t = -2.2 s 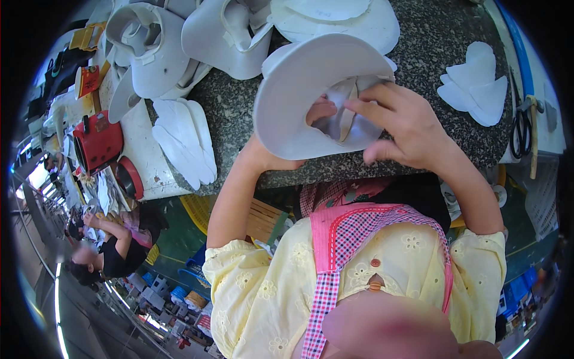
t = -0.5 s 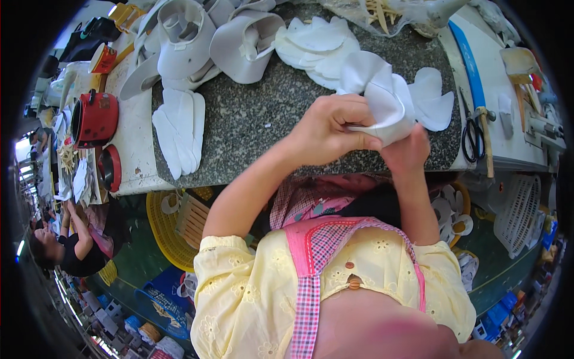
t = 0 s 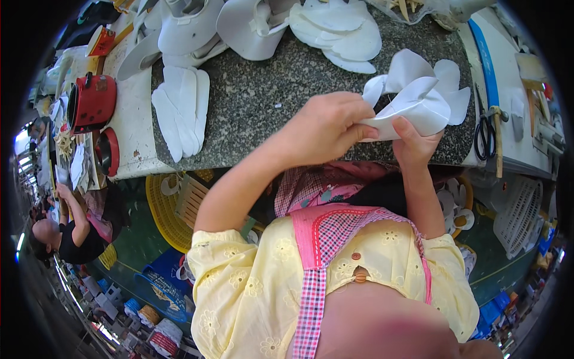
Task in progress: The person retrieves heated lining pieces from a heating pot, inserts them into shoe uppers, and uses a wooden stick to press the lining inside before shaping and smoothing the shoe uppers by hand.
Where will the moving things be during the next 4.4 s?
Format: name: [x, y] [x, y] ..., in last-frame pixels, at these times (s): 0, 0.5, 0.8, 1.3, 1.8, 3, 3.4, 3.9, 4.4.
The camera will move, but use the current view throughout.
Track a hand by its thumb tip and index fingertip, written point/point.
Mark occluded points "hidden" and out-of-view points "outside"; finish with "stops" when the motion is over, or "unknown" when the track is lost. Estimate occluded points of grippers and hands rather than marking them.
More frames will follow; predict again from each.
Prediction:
white shoe upper with rhinestone bow: [408, 99] [405, 107] [388, 102] [398, 99] [390, 91] [388, 72] [390, 63] [376, 78] [375, 106]
left hand: [375, 133]/[369, 118] [369, 139]/[368, 129] [358, 158]/[371, 128] [376, 104]/[365, 88] [366, 129]/[360, 120] [379, 112]/[376, 108] [385, 105]/[379, 95] [364, 122]/[354, 112] [357, 141]/[366, 123]
right hand: [398, 120]/[413, 91] [384, 132]/[404, 100] [403, 126]/[402, 96] [402, 118]/[399, 95] [398, 114]/[408, 86] [421, 84]/[408, 78] [409, 84]/[411, 70] [374, 109]/[393, 89] [418, 103]/[398, 85]

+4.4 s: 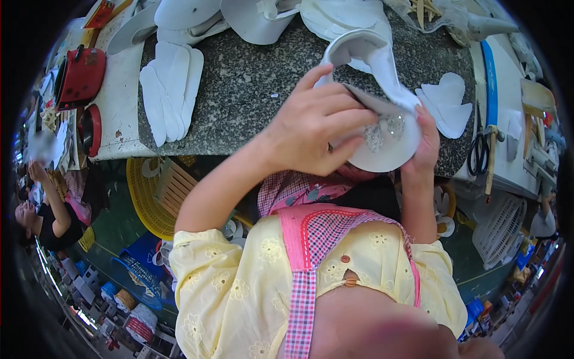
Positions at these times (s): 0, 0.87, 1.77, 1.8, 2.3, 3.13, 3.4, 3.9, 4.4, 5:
white shoe upper with rhinestone bow: [377, 108] [378, 110] [386, 110] [386, 109] [380, 119] [384, 117] [393, 97] [358, 85] [352, 96] [363, 84]
left hand: [353, 142]/[366, 124] [367, 141]/[371, 118] [368, 133]/[372, 114] [369, 129]/[377, 108] [398, 93]/[391, 96] [399, 94]/[396, 90] [391, 103]/[393, 84] [378, 130]/[380, 124] [333, 131]/[356, 115] [339, 117]/[354, 105]
right hand: [421, 110]/[403, 89] [406, 119]/[389, 96] [416, 116]/[407, 92] [415, 117]/[407, 92] [404, 117]/[402, 94] [409, 137]/[401, 95] [419, 136]/[419, 100] [410, 147]/[436, 142] [374, 134]/[369, 111] [384, 131]/[378, 108]

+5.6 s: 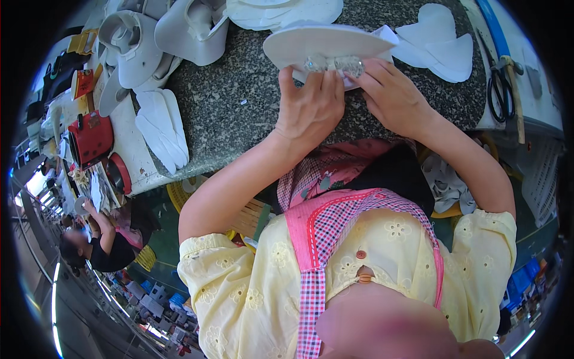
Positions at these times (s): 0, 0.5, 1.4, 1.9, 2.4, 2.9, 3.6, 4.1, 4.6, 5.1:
white shoe upper with rhinestone bow: [330, 54] [353, 32] [329, 64] [285, 58] [311, 72] [308, 74] [308, 67] [310, 63] [314, 66] [322, 75]
left hand: [325, 92]/[329, 82] [326, 90]/[334, 73] [341, 122]/[342, 113] [330, 97]/[345, 70] [332, 116]/[326, 93] [338, 107]/[336, 95] [320, 85]/[318, 73] [315, 82]/[322, 73] [322, 96]/[328, 85] [324, 109]/[331, 89]
right hand: [370, 92]/[352, 67] [375, 87]/[354, 60] [431, 34]/[378, 18] [343, 79]/[333, 73] [361, 95]/[344, 81] [363, 93]/[352, 80] [360, 104]/[346, 85] [355, 102]/[344, 85] [358, 93]/[351, 81] [362, 100]/[348, 81]

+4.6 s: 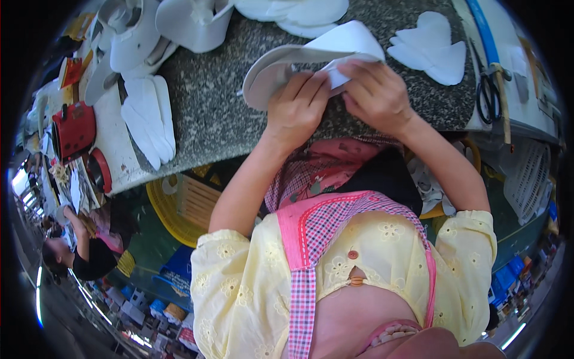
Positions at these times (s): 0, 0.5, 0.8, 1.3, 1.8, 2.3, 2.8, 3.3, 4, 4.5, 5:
white shoe upper with rhinestone bow: [312, 63] [318, 72] [301, 69] [293, 63] [302, 57] [307, 60] [312, 65] [326, 68] [328, 66] [327, 74] [327, 74]
left hand: [317, 94]/[325, 83] [319, 106]/[327, 87] [285, 123]/[302, 100] [284, 123]/[283, 91] [291, 112]/[305, 100] [294, 125]/[306, 104] [299, 109]/[307, 99] [326, 87]/[324, 79] [323, 78]/[320, 76] [316, 117]/[322, 107] [313, 131]/[320, 109]
right hand: [353, 92]/[349, 80] [356, 99]/[345, 80] [350, 100]/[348, 86] [337, 86]/[340, 79] [319, 110]/[324, 91] [325, 105]/[331, 102] [356, 91]/[353, 81] [332, 112]/[339, 69] [338, 95]/[342, 70] [358, 113]/[348, 98] [350, 122]/[335, 97]

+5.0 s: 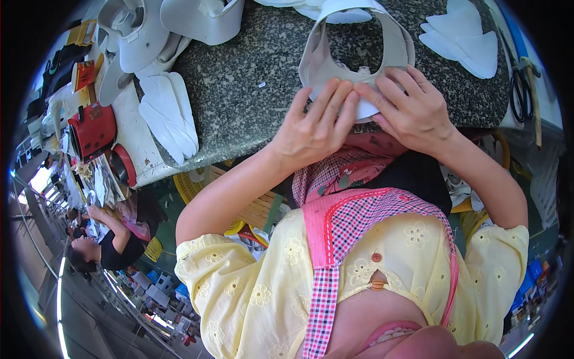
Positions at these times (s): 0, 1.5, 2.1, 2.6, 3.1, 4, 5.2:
white shoe upper with rhinestone bow: [356, 58] [340, 45] [333, 43] [335, 54] [337, 50] [378, 59] [528, 191]
left hand: [343, 120]/[350, 96] [339, 94]/[335, 77] [315, 73]/[321, 62] [310, 107]/[321, 76] [283, 109]/[303, 91] [312, 14]/[326, 12] [450, 132]/[455, 122]
right hand: [382, 110]/[366, 83] [368, 83]/[365, 69] [347, 77]/[340, 56] [389, 105]/[374, 85] [385, 122]/[353, 83] [455, 43]/[420, 24] [518, 201]/[523, 197]

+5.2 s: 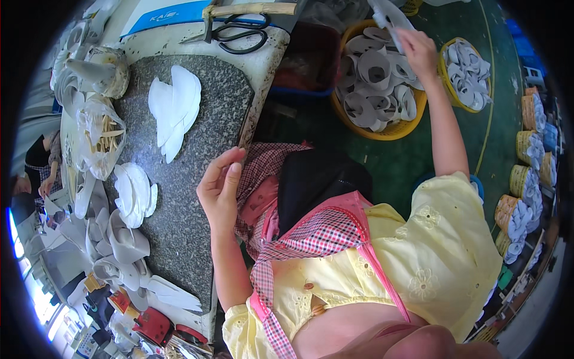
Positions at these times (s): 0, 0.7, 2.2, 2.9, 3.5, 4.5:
white shoe upper with loose lining: [127, 237] [127, 237] [142, 281] [146, 252] [142, 220] [171, 214]
left hand: [236, 163]/[235, 149] [186, 205]/[182, 191] [140, 290]/[137, 293] [142, 265]/[125, 260] [144, 234]/[127, 229] [192, 230]/[178, 223]
right hand: [402, 37]/[399, 28] [334, 56]/[328, 55] [129, 213]/[108, 212] [119, 189]/[105, 175] [152, 230]/[141, 217] [178, 201]/[163, 184]

